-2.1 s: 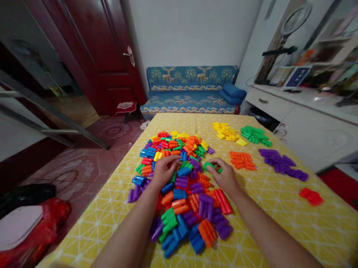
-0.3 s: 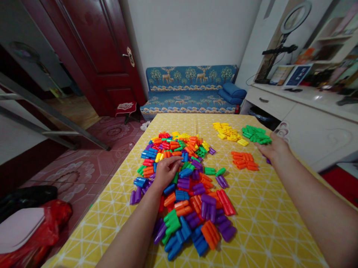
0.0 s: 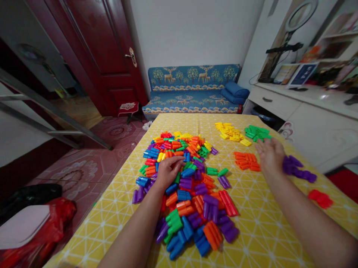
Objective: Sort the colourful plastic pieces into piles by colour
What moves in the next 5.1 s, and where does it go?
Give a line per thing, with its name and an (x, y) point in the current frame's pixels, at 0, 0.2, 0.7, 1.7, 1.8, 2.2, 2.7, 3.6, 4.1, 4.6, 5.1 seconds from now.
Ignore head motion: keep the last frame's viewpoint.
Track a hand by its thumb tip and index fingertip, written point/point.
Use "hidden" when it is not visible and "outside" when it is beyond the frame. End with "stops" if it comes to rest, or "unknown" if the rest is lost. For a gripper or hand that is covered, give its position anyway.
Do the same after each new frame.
small yellow plastic block: (208, 146) (208, 146) (208, 146) (208, 146) (208, 146) (208, 146) (208, 146) (208, 146) (207, 145) (220, 163) (209, 162)
left hand: (182, 161)/(185, 159) (182, 161)/(185, 159) (182, 161)/(185, 159) (182, 162)/(185, 159) (182, 161)/(185, 159) (182, 162)/(185, 160) (182, 161)/(185, 159) (182, 162)/(185, 159) (182, 161)/(185, 159) (182, 161)/(185, 159) (191, 164)/(197, 157)
right hand: (264, 139)/(264, 135) (231, 156)/(229, 153) (212, 172)/(210, 163) (211, 171)/(207, 161) (211, 170)/(208, 160) (211, 170)/(209, 159) (211, 170)/(209, 159) (214, 167)/(212, 158) (206, 148)/(206, 137) (217, 166)/(217, 155) (209, 167)/(209, 153)

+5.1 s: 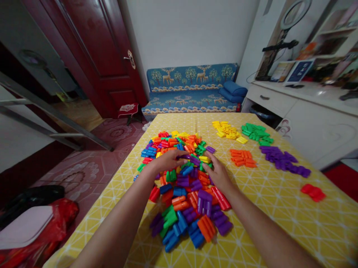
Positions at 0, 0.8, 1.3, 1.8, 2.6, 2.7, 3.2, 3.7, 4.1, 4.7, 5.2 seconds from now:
small yellow plastic block: (205, 159) (204, 159) (207, 152) hidden hidden hidden hidden hidden hidden hidden hidden
heap of mixed-colour plastic blocks: (182, 185) (180, 179) (176, 172) (176, 172) (175, 169) stops
blue plastic block: hidden hidden hidden hidden (134, 159) (134, 159) (134, 158) (174, 142) (192, 156) (199, 151) (195, 154)
left hand: (187, 161)/(192, 155) (188, 202)/(195, 183) (183, 154)/(180, 142) (192, 165)/(189, 151) (193, 166)/(194, 155) (193, 166)/(194, 156) (139, 158)/(134, 154) (174, 147)/(173, 137) (192, 164)/(195, 146) (178, 153)/(180, 141) (190, 159)/(191, 148)
right hand: (204, 164)/(205, 151) (223, 173)/(221, 160) (195, 175)/(204, 153) (202, 153)/(206, 142) (204, 149)/(201, 145) (205, 148)/(202, 146) (203, 149)/(201, 149) (200, 150)/(198, 148) (196, 156)/(196, 149) (200, 153)/(201, 148) (200, 156)/(198, 151)

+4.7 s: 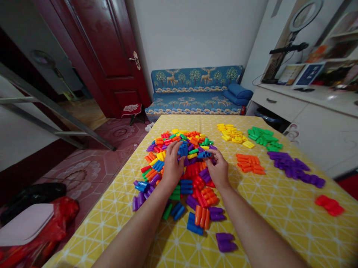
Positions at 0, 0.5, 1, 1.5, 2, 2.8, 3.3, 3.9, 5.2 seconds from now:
blue plastic block: (205, 155) (200, 158) (195, 158) (196, 160) (198, 158) (197, 160) (200, 156) (201, 154) (230, 155)
left hand: (182, 156)/(185, 144) (195, 163)/(196, 152) (192, 160)/(195, 155) (192, 161)/(195, 163) (190, 164)/(195, 158) (189, 161)/(195, 157) (192, 164)/(196, 152) (187, 161)/(189, 148) (192, 164)/(191, 157)
right hand: (205, 157)/(207, 152) (205, 160)/(203, 155) (198, 165)/(200, 151) (193, 168)/(197, 158) (198, 161)/(201, 155) (196, 163)/(195, 154) (202, 158)/(202, 152) (202, 159)/(203, 151) (230, 159)/(232, 153)

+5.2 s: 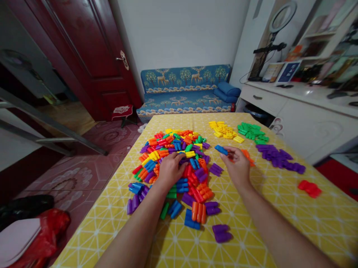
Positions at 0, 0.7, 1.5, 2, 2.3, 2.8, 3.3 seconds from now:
blue plastic block: (222, 150) (253, 180) (254, 184) (254, 184) (250, 186) (255, 185) (255, 185)
bunch of orange plastic blocks: (247, 156) (247, 156) (235, 150) stops
right hand: (222, 154)/(224, 149) (261, 180)/(263, 181) unknown

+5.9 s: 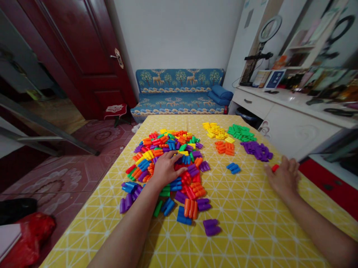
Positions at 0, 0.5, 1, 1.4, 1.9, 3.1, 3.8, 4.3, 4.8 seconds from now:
blue plastic block: (233, 168) (235, 171) (235, 170) (237, 171) (240, 172) stops
blue plastic block: hidden hidden (187, 160) (187, 160) (192, 155) (237, 162) (235, 166) stops
right hand: (265, 162)/(279, 156) (230, 169)/(228, 162) (239, 164)/(236, 161) (222, 171)/(217, 164) (197, 156)/(193, 152) (231, 158)/(231, 159) (230, 139)/(232, 136) (229, 122)/(231, 128) (223, 125)/(225, 124)

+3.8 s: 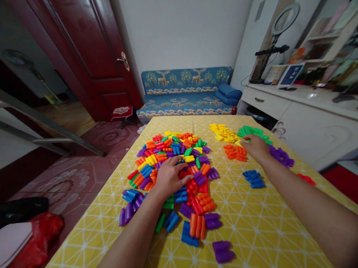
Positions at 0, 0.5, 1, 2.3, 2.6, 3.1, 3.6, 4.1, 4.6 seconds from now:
purple plastic block: hidden hidden hidden hidden hidden hidden hidden (201, 162) (215, 155)
left hand: (192, 176)/(188, 166) (192, 176)/(189, 167) (192, 177)/(189, 167) (192, 175)/(189, 166) (192, 176)/(189, 166) (192, 176)/(189, 166) (191, 176)/(189, 164) (179, 167)/(184, 161) (180, 164)/(186, 162)
right hand: (241, 143)/(243, 140) (239, 124)/(241, 131) (232, 127)/(234, 126) (193, 152)/(188, 151) unknown

